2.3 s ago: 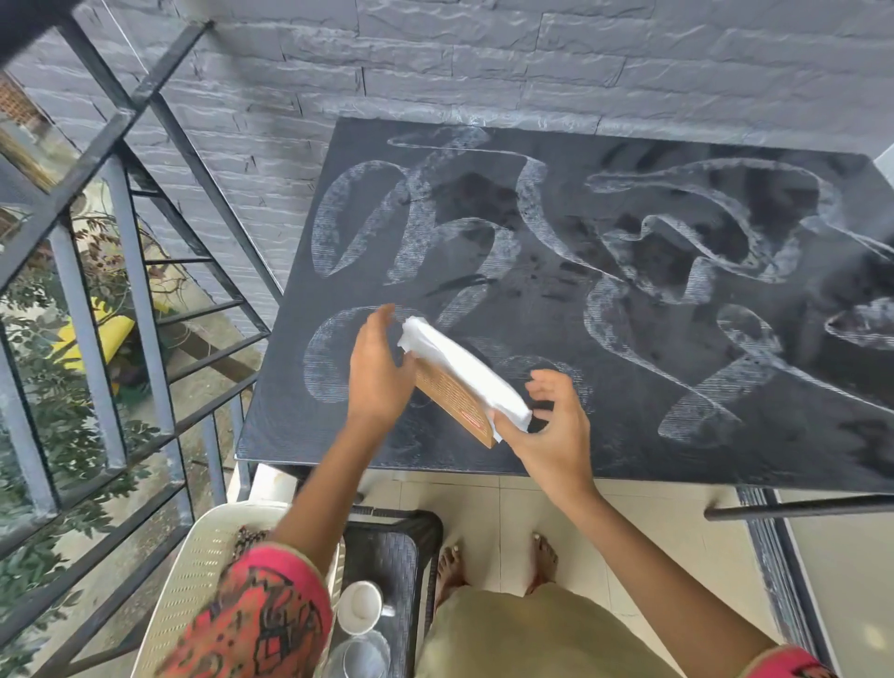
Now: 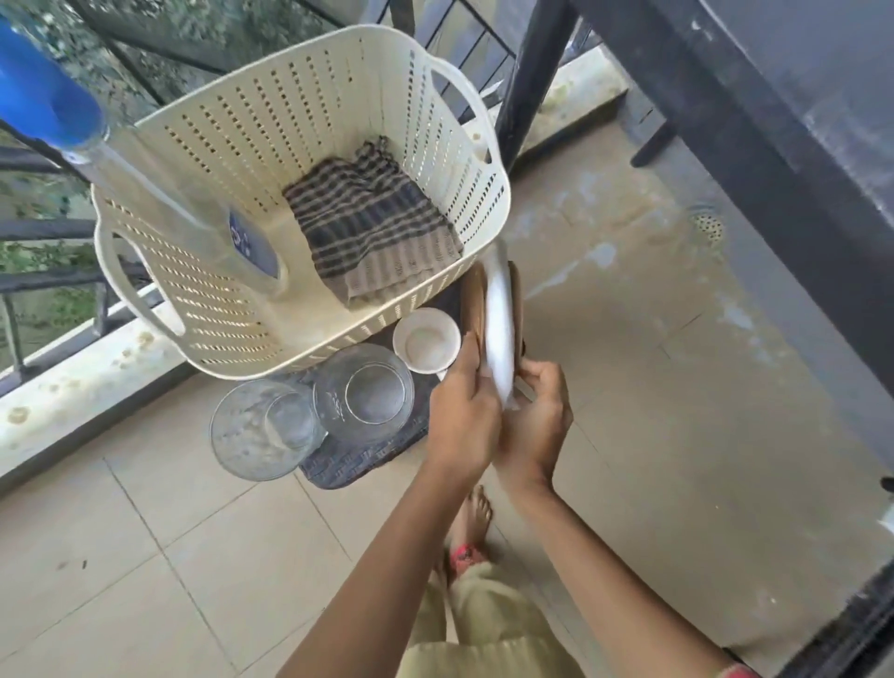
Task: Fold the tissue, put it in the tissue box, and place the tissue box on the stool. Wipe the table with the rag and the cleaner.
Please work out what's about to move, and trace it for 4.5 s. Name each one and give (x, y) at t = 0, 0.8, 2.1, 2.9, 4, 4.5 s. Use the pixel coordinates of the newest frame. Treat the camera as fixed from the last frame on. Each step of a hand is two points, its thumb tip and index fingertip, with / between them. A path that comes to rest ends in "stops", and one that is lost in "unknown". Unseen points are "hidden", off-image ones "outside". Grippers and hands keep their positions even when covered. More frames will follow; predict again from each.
clear spray bottle with blue trigger head: (154, 189) (154, 189) hidden (835, 49) hidden hidden
left hand: (488, 369)/(494, 337) (196, 142)/outside unknown
right hand: (484, 383)/(512, 361) (356, 184)/(398, 151) unknown

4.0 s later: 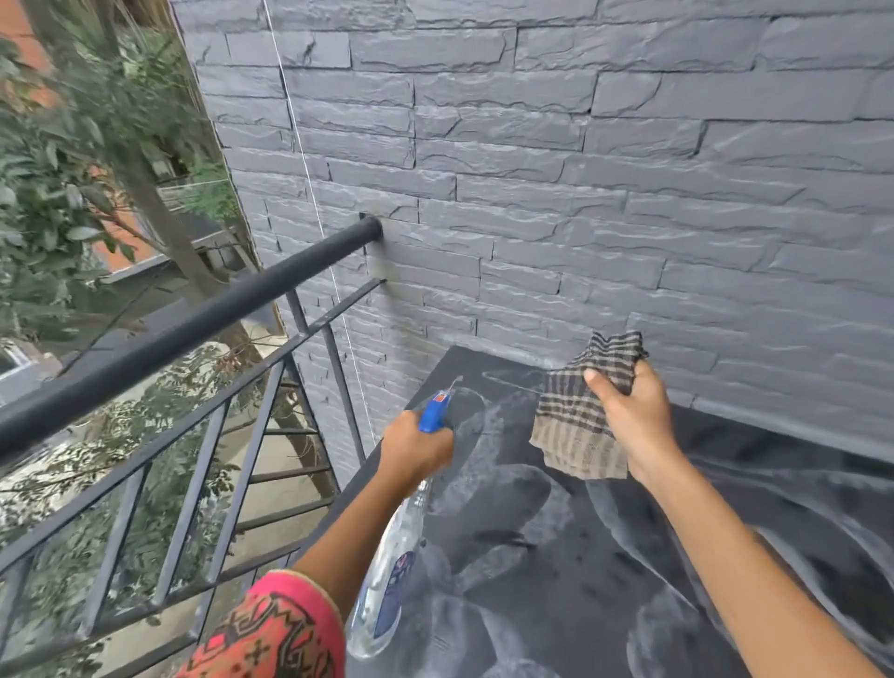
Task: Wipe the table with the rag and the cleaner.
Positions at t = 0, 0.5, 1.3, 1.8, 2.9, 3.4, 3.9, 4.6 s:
clear spray bottle with blue trigger head: (402, 524) (366, 528) outside outside (185, 574) (247, 542) (295, 517) (288, 500)
striped beige and black rag: (587, 408) (537, 430) (330, 599) (333, 661) (379, 614) (394, 511) (391, 466) (397, 509)
left hand: (438, 442)/(434, 444) (386, 470)/(389, 460) (109, 655)/(105, 601) (133, 643)/(128, 596) (201, 540)/(200, 493) unknown
right hand: (587, 370)/(598, 363) (534, 396)/(543, 385) (296, 628)/(334, 555) outside/(300, 616) (330, 637)/(341, 577) (363, 532)/(370, 492) (345, 486)/(363, 447) (367, 529)/(367, 496)

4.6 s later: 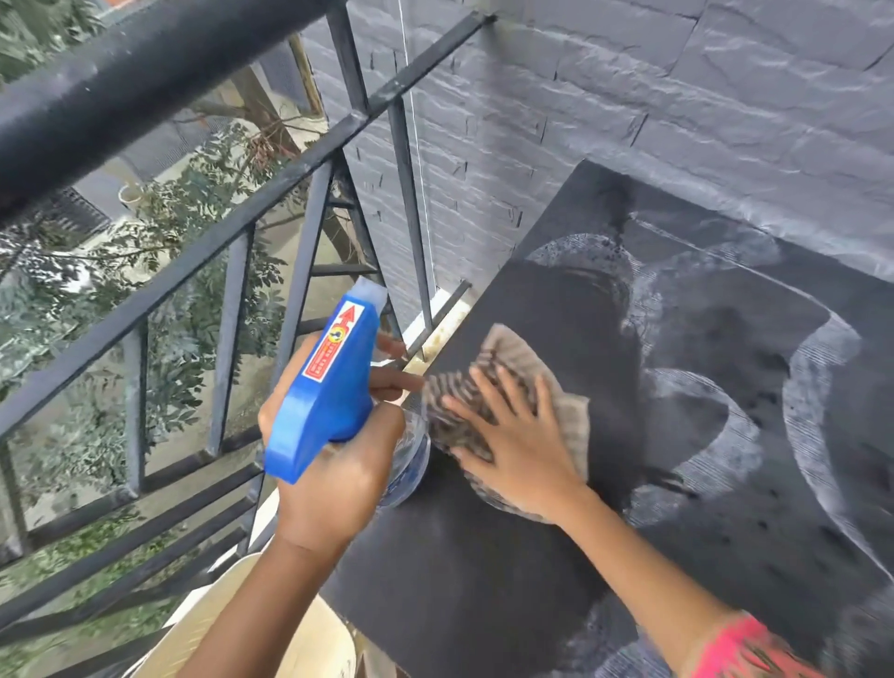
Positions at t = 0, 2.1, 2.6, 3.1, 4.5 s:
clear spray bottle with blue trigger head: (363, 426) (520, 260) (515, 262) (510, 263) (583, 177)
striped beige and black rag: (507, 419) (582, 235) (603, 208) (608, 205) (704, 254)
left hand: (388, 402)/(390, 376) (548, 243)/(556, 228) unknown
right hand: (465, 441)/(460, 389) (532, 231)/(545, 201) (551, 194)/(567, 169) (568, 188)/(593, 160) (668, 237)/(691, 205)

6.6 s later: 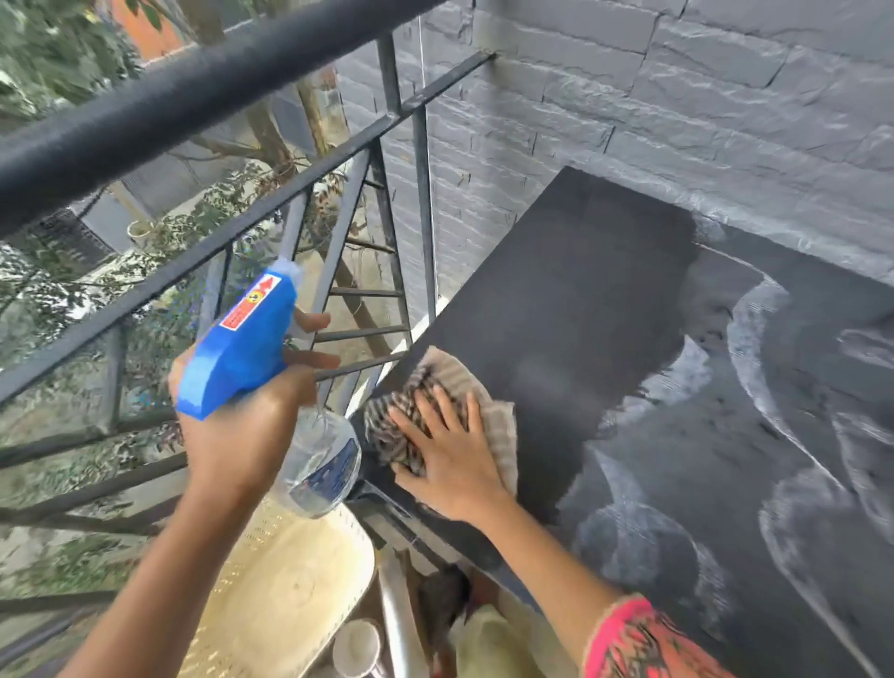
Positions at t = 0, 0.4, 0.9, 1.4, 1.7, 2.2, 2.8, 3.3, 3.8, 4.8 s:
clear spray bottle with blue trigger head: hidden (297, 478) outside outside outside outside (767, 591) (737, 398) (761, 209) (720, 161)
striped beige and black rag: (443, 426) (426, 434) (590, 549) outside outside outside outside outside (848, 286) (762, 280)
right hand: (399, 473)/(401, 410) (372, 466)/(366, 422) (593, 547)/(587, 484) outside outside outside outside outside (836, 275)/(866, 239) (721, 251)/(744, 239)

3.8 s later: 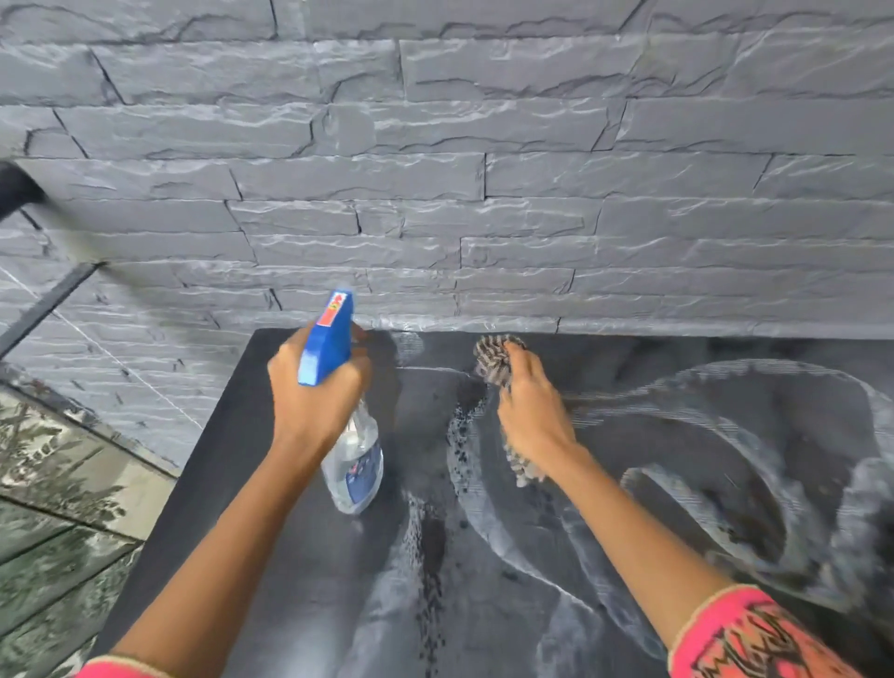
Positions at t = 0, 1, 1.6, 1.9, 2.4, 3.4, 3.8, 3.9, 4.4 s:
clear spray bottle with blue trigger head: (342, 412) (318, 343) (318, 344) (324, 344) (316, 343) (318, 340) (305, 405) (301, 428) (278, 543)
striped beige and black rag: (504, 391) (468, 379) (460, 366) (501, 373) (495, 402) (442, 421) (502, 396) (479, 397) (512, 473)
left hand: (353, 362)/(358, 349) (331, 307)/(320, 295) (330, 309)/(323, 296) (334, 304)/(324, 294) (327, 312)/(319, 298) (327, 308)/(318, 285) unknown
right hand: (489, 388)/(498, 341) (420, 369)/(441, 342) (435, 361)/(446, 333) (455, 360)/(480, 333) (456, 402)/(466, 361) (406, 449)/(410, 409) (459, 393)/(470, 360) (438, 392)/(453, 360) (467, 473)/(474, 427)

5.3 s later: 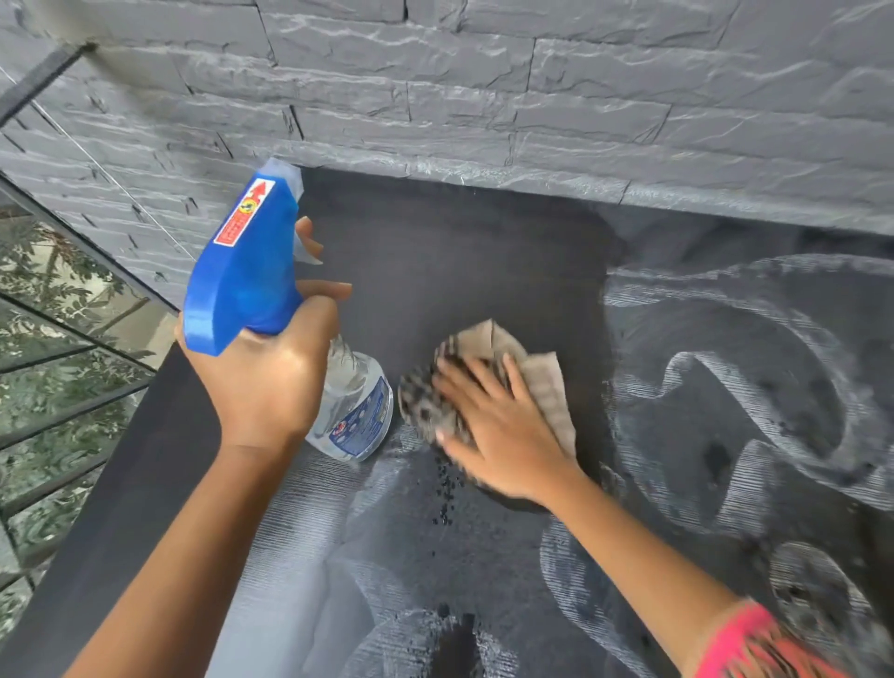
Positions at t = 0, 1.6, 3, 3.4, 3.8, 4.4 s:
clear spray bottle with blue trigger head: (307, 343) (99, 633) outside outside outside outside
striped beige and black rag: (486, 398) (528, 439) (364, 582) (496, 560) outside outside
left hand: (316, 304)/(314, 261) (143, 572)/(145, 520) outside/(9, 674) outside outside outside
right hand: (440, 421)/(442, 370) (473, 439)/(491, 385) (304, 644)/(304, 560) (434, 569)/(452, 494) outside outside

